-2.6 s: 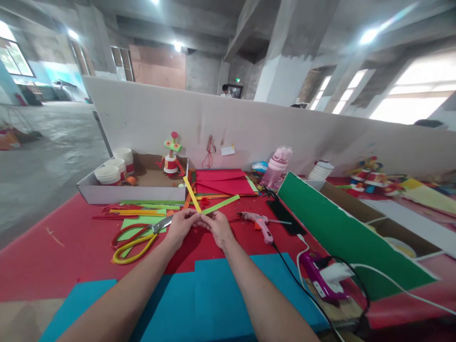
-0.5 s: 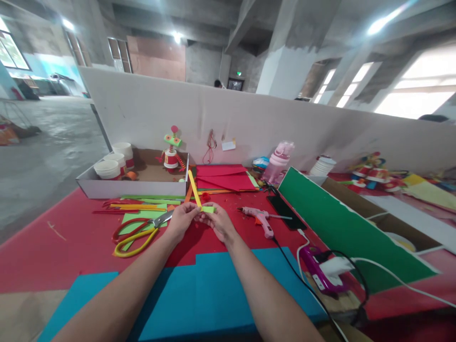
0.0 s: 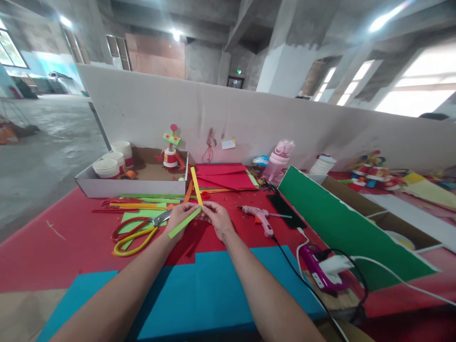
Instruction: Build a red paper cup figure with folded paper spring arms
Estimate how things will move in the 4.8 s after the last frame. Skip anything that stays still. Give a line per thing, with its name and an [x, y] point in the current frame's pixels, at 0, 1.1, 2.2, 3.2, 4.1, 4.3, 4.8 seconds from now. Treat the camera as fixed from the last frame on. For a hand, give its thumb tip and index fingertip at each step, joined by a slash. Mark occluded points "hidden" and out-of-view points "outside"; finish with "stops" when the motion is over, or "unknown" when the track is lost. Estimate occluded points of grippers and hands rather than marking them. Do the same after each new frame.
yellow and green paper strip spring: [199, 207] [202, 206] [200, 206] [207, 219] [204, 213] [199, 207] [201, 206]
left hand: [201, 205]/[202, 208] [202, 205]/[198, 213] [202, 207]/[199, 210] [209, 222]/[206, 222] [206, 218]/[201, 217] [201, 207]/[197, 210] [202, 208]/[200, 210]
right hand: [201, 207]/[201, 204] [200, 208]/[202, 207] [202, 207]/[204, 206] [201, 208]/[195, 209] [219, 197]/[215, 197] [202, 210]/[201, 203] [203, 205]/[204, 206]

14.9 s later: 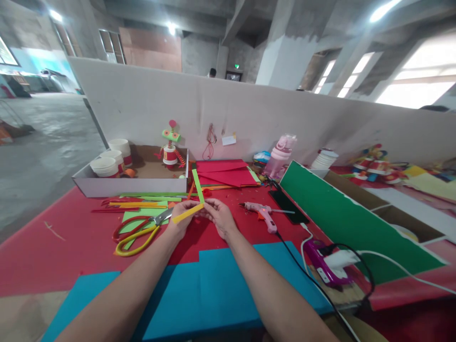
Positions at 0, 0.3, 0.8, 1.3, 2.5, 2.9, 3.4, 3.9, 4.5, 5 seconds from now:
yellow and green paper strip spring: [202, 203] [203, 202] [202, 203] [202, 204] [204, 203] [203, 203] [208, 200] stops
left hand: [205, 208]/[203, 206] [204, 206]/[203, 205] [203, 203]/[201, 205] [204, 204]/[202, 207] [205, 204]/[203, 207] [206, 203]/[204, 206] [209, 199]/[206, 203] [211, 200]/[209, 204] stops

